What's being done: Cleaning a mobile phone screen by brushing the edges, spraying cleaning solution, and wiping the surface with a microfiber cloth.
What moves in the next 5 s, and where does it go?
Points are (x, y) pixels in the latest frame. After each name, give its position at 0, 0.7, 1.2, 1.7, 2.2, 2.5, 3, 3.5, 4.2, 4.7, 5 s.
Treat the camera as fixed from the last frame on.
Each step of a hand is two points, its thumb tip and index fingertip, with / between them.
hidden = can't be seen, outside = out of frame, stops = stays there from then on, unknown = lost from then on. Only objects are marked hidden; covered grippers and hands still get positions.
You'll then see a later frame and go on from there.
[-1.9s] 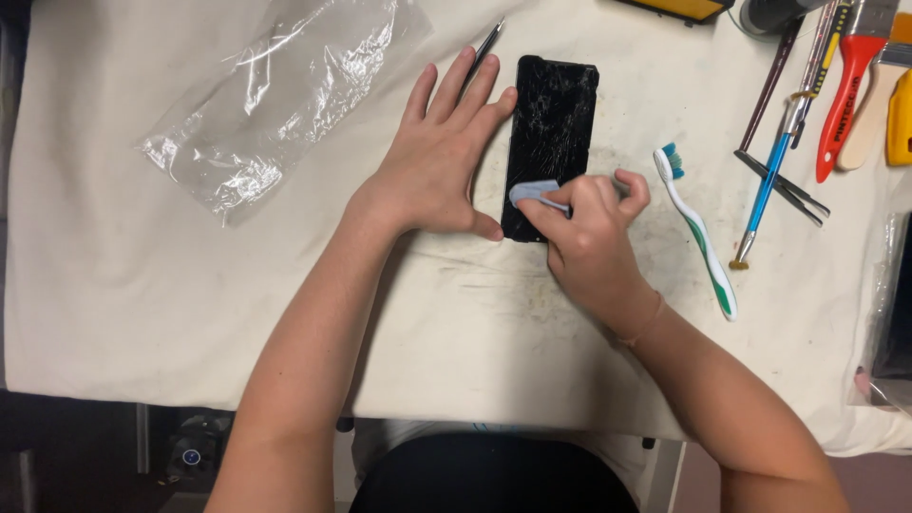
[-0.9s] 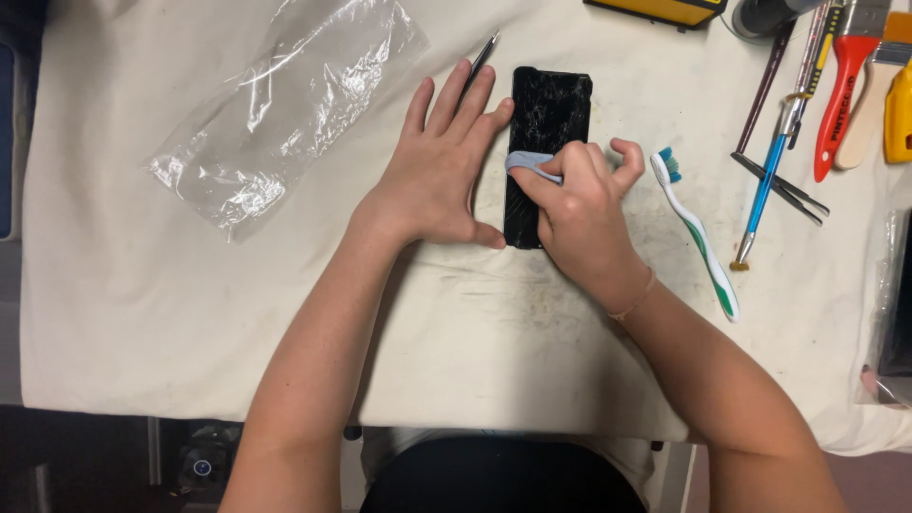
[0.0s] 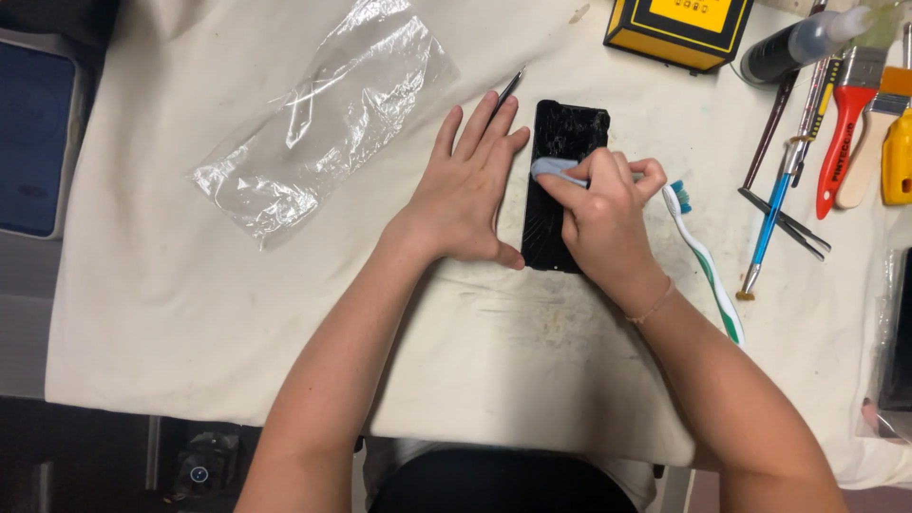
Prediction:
light blue microfiber cloth: (556, 170) (562, 152) (557, 113) (570, 125) (580, 113) (588, 118) (614, 125) (612, 126) (607, 152) (615, 165) (609, 189)
left hand: (522, 271)/(522, 134) (526, 266)/(521, 133) (526, 267)/(523, 130) (526, 268)/(524, 118) (525, 268)/(529, 123) (525, 270)/(537, 126) stops
right hand: (580, 186)/(533, 183) (566, 165)/(550, 165) (560, 134)/(545, 128) (569, 144)/(556, 134) (575, 130)/(566, 120) (586, 138)/(576, 127) (611, 147)/(599, 140) (608, 145)/(599, 140) (609, 165)/(590, 163) (627, 181)/(601, 183) (630, 206)/(588, 204)

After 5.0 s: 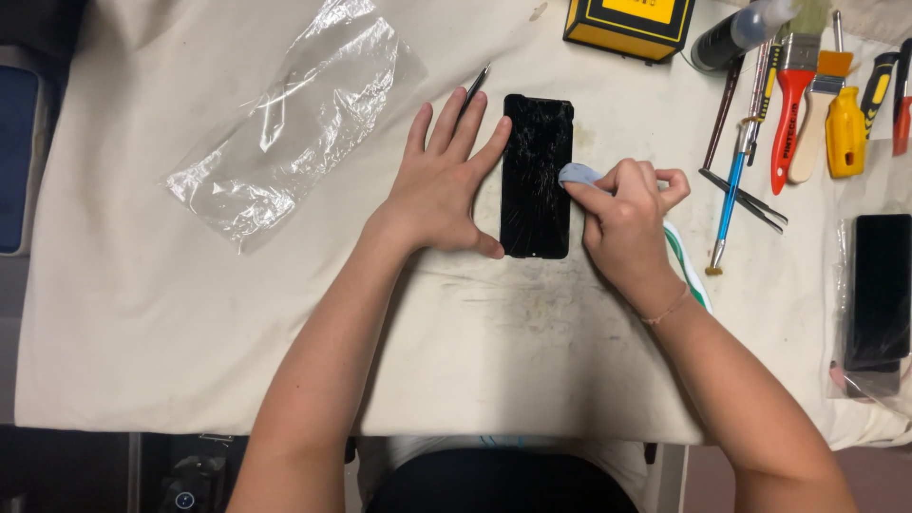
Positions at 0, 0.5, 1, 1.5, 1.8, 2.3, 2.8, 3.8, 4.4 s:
light blue microfiber cloth: (579, 175) (573, 228) (551, 244) (536, 234) (523, 244) (512, 109) (508, 210) (532, 241) (503, 153)
long straight metal tweezers: (466, 101) (466, 101) (466, 101) (466, 101) (466, 101) (466, 101) (466, 101) (466, 101) (414, 79)
left hand: (502, 257)/(511, 117) (501, 258)/(511, 117) (499, 259)/(511, 118) (496, 260)/(508, 116) (497, 260)/(507, 116) (497, 259)/(494, 113) (497, 258)/(492, 111) (501, 274)/(492, 106) (496, 175)/(437, 60)
right hand: (600, 190)/(560, 191) (601, 241)/(556, 241) (568, 252)/(541, 252) (551, 251)/(523, 244) (532, 269)/(512, 257) (535, 169)/(501, 117) (529, 289)/(494, 222) (553, 313)/(520, 250) (514, 232)/(491, 159)

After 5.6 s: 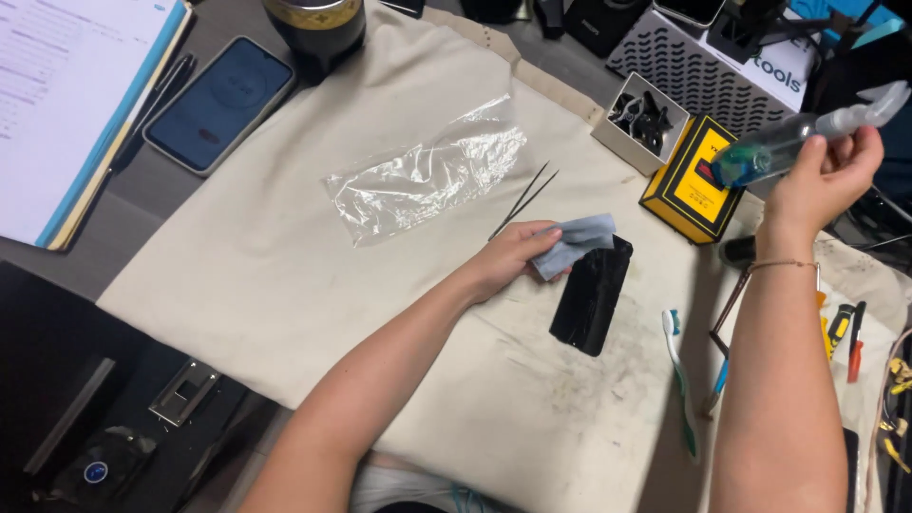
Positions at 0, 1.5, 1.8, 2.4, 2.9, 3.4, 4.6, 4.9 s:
light blue microfiber cloth: (573, 244) (577, 227) (577, 233) (562, 221) (611, 318) (623, 307) (596, 344) (587, 341)
clear spray bottle with blue liquid: (791, 141) (647, 398) (681, 344) (790, 174) (737, 201) stops
left hand: (562, 232)/(576, 246) (562, 219)/(580, 227) (569, 223)/(582, 234) (562, 227)/(573, 232) (596, 345)/(626, 269) (591, 288)/(597, 245) (556, 338)/(587, 263) (556, 337)/(587, 265)
right hand: (823, 136)/(860, 122) (623, 375)/(626, 358) (673, 318)/(690, 284) (782, 145)/(890, 143) (619, 308)/(623, 302) (635, 308)/(631, 300) (613, 358)/(599, 340) (596, 359)/(581, 341)

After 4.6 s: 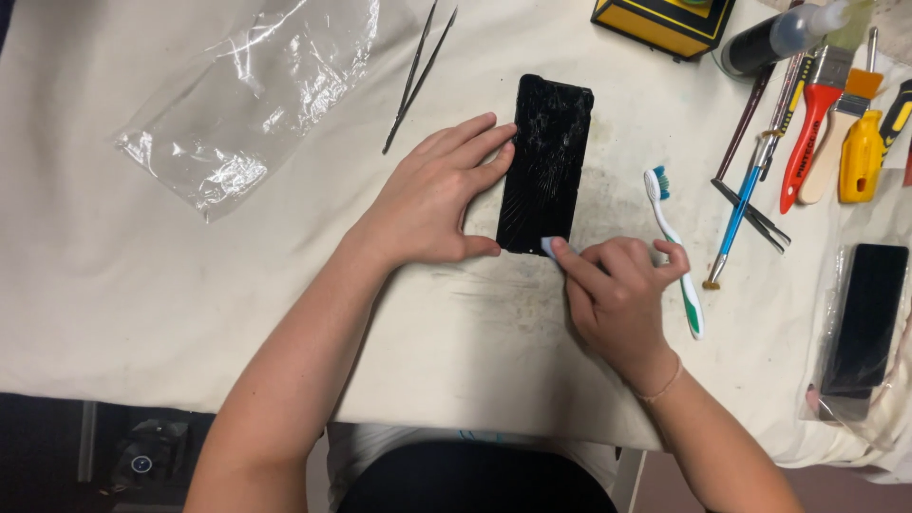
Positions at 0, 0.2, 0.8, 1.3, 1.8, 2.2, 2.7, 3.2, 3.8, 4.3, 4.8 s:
light blue microfiber cloth: (551, 247) (539, 247) (533, 232) (531, 236) (508, 219) (515, 207) (543, 160) (514, 143) (523, 90) (548, 104) (565, 120)
left hand: (497, 257)/(514, 149) (497, 256)/(515, 152) (489, 249)/(513, 157) (474, 185)/(514, 162) (444, 154)/(461, 189) (444, 154)/(461, 186) (445, 154)/(461, 186) (445, 154)/(462, 186) (447, 154)/(460, 186) (447, 156)/(461, 186) (505, 201)/(508, 164)
right hand: (575, 258)/(555, 242) (554, 266)/(533, 249) (550, 252)/(530, 239) (541, 251)/(521, 238) (527, 233)/(502, 218) (534, 217)/(510, 200) (552, 180)/(533, 157) (530, 164)/(514, 138) (539, 119)/(527, 91) (568, 123)/(545, 108) (593, 132)/(565, 116)

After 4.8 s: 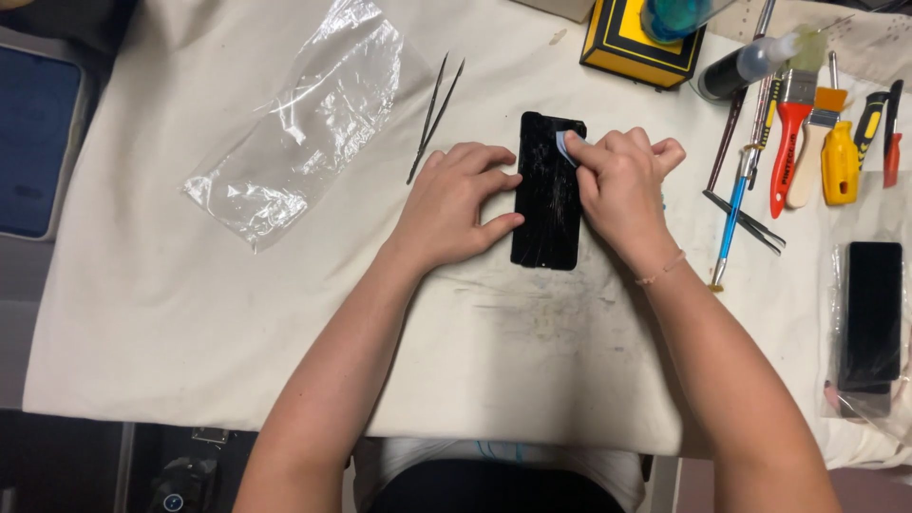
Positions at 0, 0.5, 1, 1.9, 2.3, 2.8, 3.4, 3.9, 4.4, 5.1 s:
light blue microfiber cloth: (564, 145) (573, 185) (566, 255) (585, 191) (557, 250) (546, 232) (556, 141) (557, 126) (590, 138) (550, 189)
left hand: (517, 218)/(517, 185) (506, 202)/(519, 189) (505, 203)/(521, 189) (495, 182)/(501, 168) (497, 177)/(501, 169) (496, 175)/(499, 169) (493, 169)/(497, 169) stops
right hand: (590, 154)/(564, 142) (587, 203)/(569, 187) (581, 273)/(563, 255) (541, 237)/(550, 167) (523, 307)/(527, 238) (521, 290)/(516, 222) (527, 198)/(521, 127) (523, 181)/(526, 108) (550, 187)/(561, 117) (519, 249)/(513, 172)

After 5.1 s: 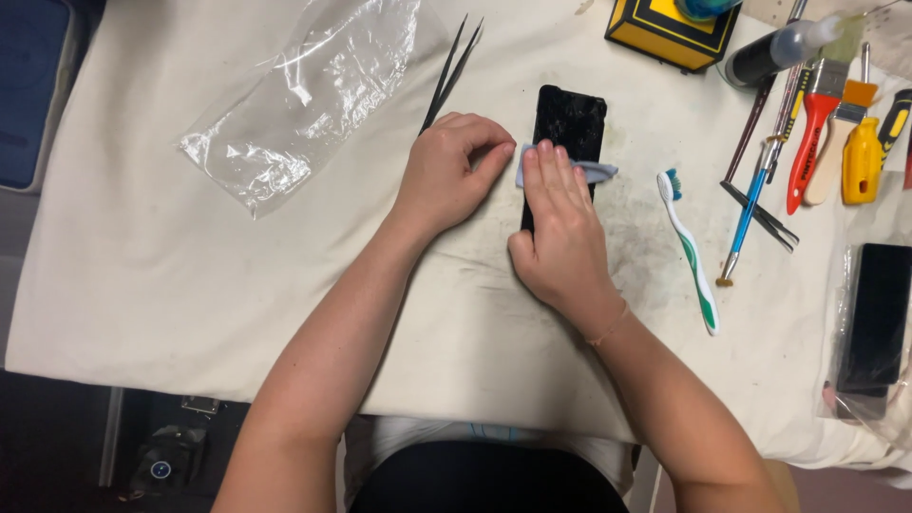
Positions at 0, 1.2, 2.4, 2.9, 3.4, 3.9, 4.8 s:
light blue microfiber cloth: (564, 170) (587, 162) (587, 130) (583, 100) (571, 98) (563, 97) (579, 199)
right hand: (528, 231)/(527, 150) (557, 215)/(553, 145) (597, 147)/(580, 128) (599, 112)/(573, 89) (589, 107)/(561, 88) (588, 143)/(560, 95) (569, 259)/(571, 190)

